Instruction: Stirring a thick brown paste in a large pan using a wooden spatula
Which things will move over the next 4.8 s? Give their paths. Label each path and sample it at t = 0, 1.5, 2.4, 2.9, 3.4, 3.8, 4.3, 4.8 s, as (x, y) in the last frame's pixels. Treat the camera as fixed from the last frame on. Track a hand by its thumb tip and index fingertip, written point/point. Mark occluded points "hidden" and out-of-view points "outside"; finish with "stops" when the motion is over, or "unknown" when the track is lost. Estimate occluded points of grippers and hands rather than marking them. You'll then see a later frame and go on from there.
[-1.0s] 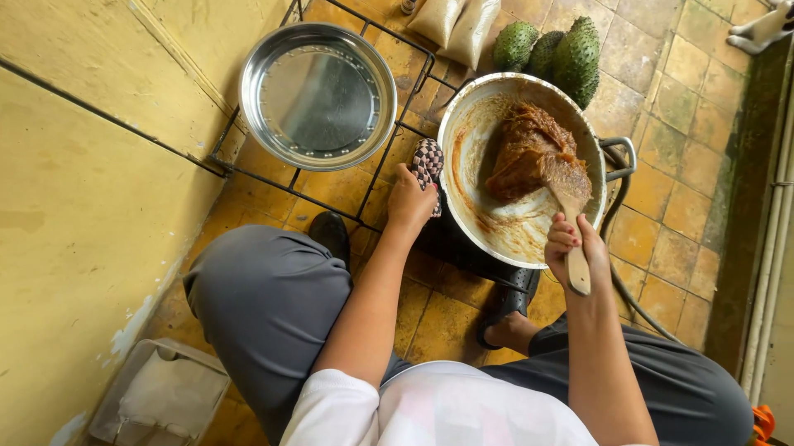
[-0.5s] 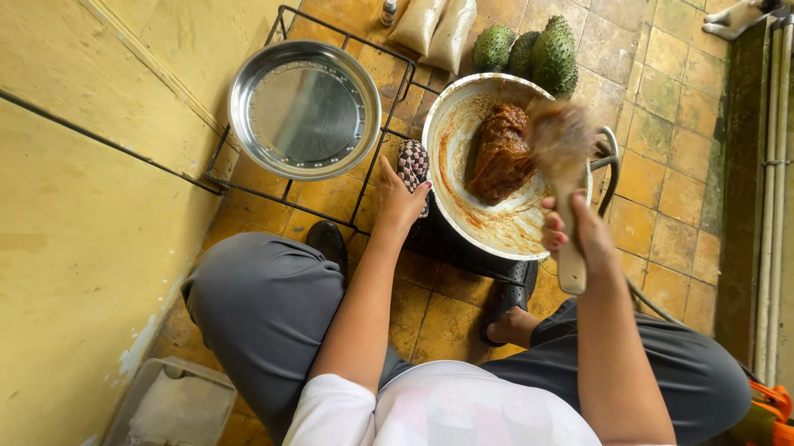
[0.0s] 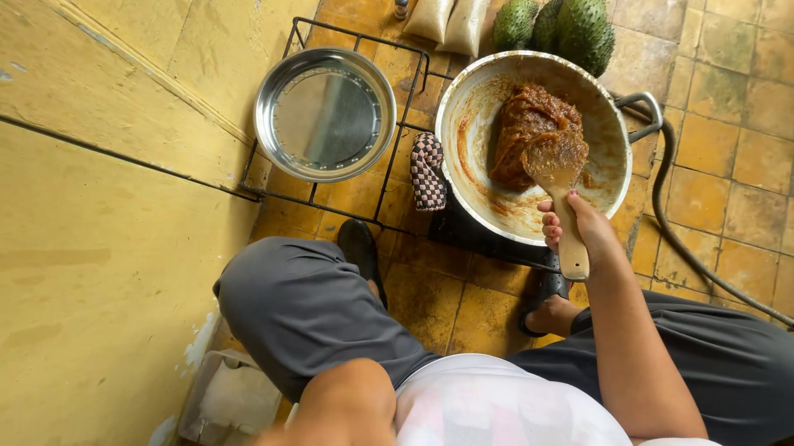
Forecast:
wooden spatula: (562, 198) (562, 188) (568, 225) (503, 160) (546, 177) (573, 164) (573, 127) (557, 186)
left hand: (421, 159)/(428, 180) (420, 161)/(404, 153) (427, 176)/(420, 177) (429, 178)/(416, 172) stops
right hand: (570, 191)/(542, 205) (571, 186)/(538, 206) (604, 235)/(604, 233) (500, 167)/(503, 180) (554, 181)/(527, 196) (583, 166)/(552, 181) (577, 161)/(575, 183) (563, 223)/(573, 231)

